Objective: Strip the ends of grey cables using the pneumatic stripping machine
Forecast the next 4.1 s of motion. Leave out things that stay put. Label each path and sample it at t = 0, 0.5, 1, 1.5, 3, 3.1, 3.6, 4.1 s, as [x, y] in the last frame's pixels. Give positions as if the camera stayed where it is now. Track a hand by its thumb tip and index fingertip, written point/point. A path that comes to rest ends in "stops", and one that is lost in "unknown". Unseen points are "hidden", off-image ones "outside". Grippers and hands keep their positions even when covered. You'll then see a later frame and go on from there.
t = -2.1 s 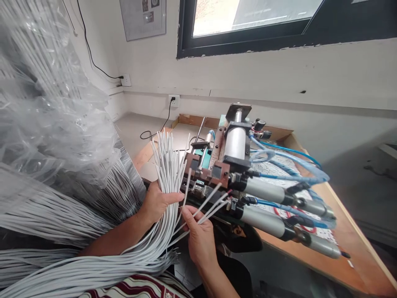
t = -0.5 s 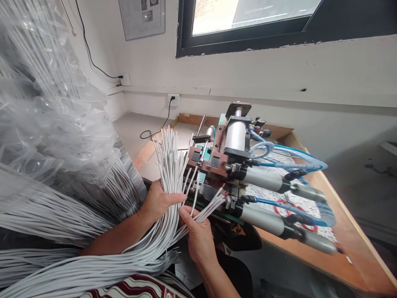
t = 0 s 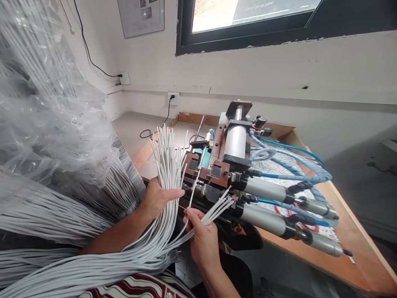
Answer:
large bundle of grey cables: [169, 200] [168, 200] [171, 201] [168, 202] [166, 208] [166, 208] [169, 208] [168, 203]
small bunch of stripped grey cables: [210, 214] [210, 214] [203, 209] [210, 219] [205, 223] [198, 220] hidden hidden
left hand: [184, 191]/[180, 182] [185, 192]/[179, 185] [185, 194]/[181, 187] [182, 193]/[176, 189] [180, 196]/[177, 188] [180, 197]/[176, 189] [183, 199]/[179, 191] [183, 195]/[178, 186]
right hand: [188, 208]/[185, 215] [188, 208]/[185, 210] [184, 205]/[181, 208] [185, 216]/[182, 227] [182, 219]/[178, 225] [177, 222]/[175, 229] [181, 206]/[176, 207] [192, 204]/[188, 209]

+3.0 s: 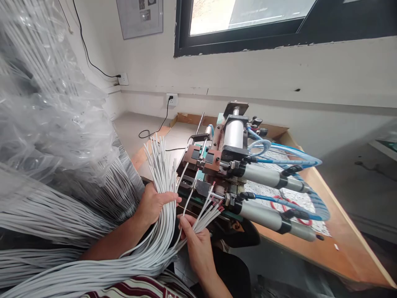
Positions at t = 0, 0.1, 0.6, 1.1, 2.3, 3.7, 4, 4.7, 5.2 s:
small bunch of stripped grey cables: hidden hidden hidden [192, 200] [203, 212] [202, 206] [206, 215] [210, 230] [203, 214]
right hand: [181, 216]/[177, 223] [177, 220]/[174, 227] [181, 203]/[176, 204] [192, 201]/[187, 206] [185, 207]/[181, 208] [186, 203]/[181, 207] [186, 209]/[181, 212] [188, 219]/[184, 226] [182, 212]/[176, 213]

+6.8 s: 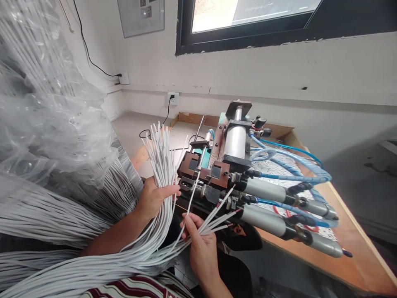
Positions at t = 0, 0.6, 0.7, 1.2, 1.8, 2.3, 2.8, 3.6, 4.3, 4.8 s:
large bundle of grey cables: [166, 199] [166, 202] [166, 201] [167, 197] [170, 205] [169, 201] [168, 203] [171, 206] [171, 207] [173, 219]
small bunch of stripped grey cables: [210, 225] [203, 220] [203, 218] [212, 213] [204, 215] [211, 212] [209, 215] [207, 213] [210, 216] [207, 212]
left hand: [180, 186]/[177, 183] [180, 192]/[178, 188] [180, 192]/[178, 188] [181, 186]/[178, 182] [186, 196]/[183, 191] [183, 191]/[180, 186] [184, 195]/[179, 191] [187, 199]/[182, 193] [187, 199]/[183, 194] [192, 220]/[192, 210]
right hand: [186, 215]/[182, 216] [180, 214]/[177, 217] [181, 215]/[178, 215] [190, 205]/[186, 207] [185, 210]/[183, 210] [189, 205]/[187, 212] [189, 210]/[187, 212] [187, 208]/[184, 213] [190, 211]/[186, 218] [193, 201]/[189, 200]

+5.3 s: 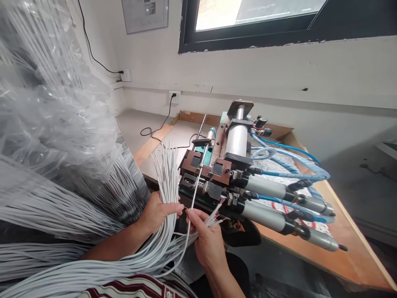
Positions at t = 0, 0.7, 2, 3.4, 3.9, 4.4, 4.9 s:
small bunch of stripped grey cables: hidden hidden [194, 199] [212, 204] [204, 204] [211, 202] [212, 206]
right hand: [188, 211]/[187, 216] [180, 228]/[185, 224] [189, 203]/[184, 206] [193, 197]/[190, 198] [187, 197]/[184, 197] [192, 193]/[188, 197] [192, 197]/[190, 200]

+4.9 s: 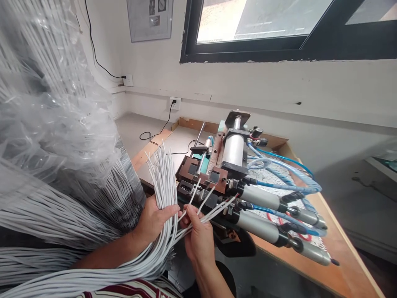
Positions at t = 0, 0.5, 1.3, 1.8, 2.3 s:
large bundle of grey cables: [167, 217] [168, 219] [161, 224] [164, 222] [160, 222]
small bunch of stripped grey cables: [208, 214] [207, 208] [209, 215] [206, 209] [207, 224]
left hand: [179, 207]/[177, 200] [179, 209]/[177, 203] [177, 217]/[173, 212] [179, 215]/[176, 209] [175, 212]/[171, 206]
right hand: [188, 205]/[186, 208] [189, 200]/[186, 204] [192, 205]/[190, 207] [190, 198]/[191, 200] [189, 214]/[186, 213]

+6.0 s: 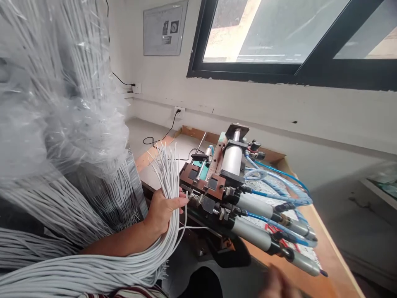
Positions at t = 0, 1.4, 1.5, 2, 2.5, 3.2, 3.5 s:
large bundle of grey cables: [172, 211] [169, 225] [166, 226] [163, 219] [163, 218] [166, 211] [164, 222]
small bunch of stripped grey cables: hidden [198, 215] [199, 218] [202, 229] [190, 221] [204, 214] [200, 217]
left hand: [190, 199]/[183, 191] [182, 218]/[182, 220] [179, 218]/[180, 216] [176, 209]/[175, 204] [176, 208]/[174, 206] [180, 200]/[178, 197] [180, 216]/[178, 212]
right hand: [269, 258]/[264, 254] [186, 206]/[182, 207] [186, 208]/[183, 208] [188, 215]/[186, 216] [179, 213]/[174, 213] [190, 204]/[186, 207] [188, 204]/[183, 204]

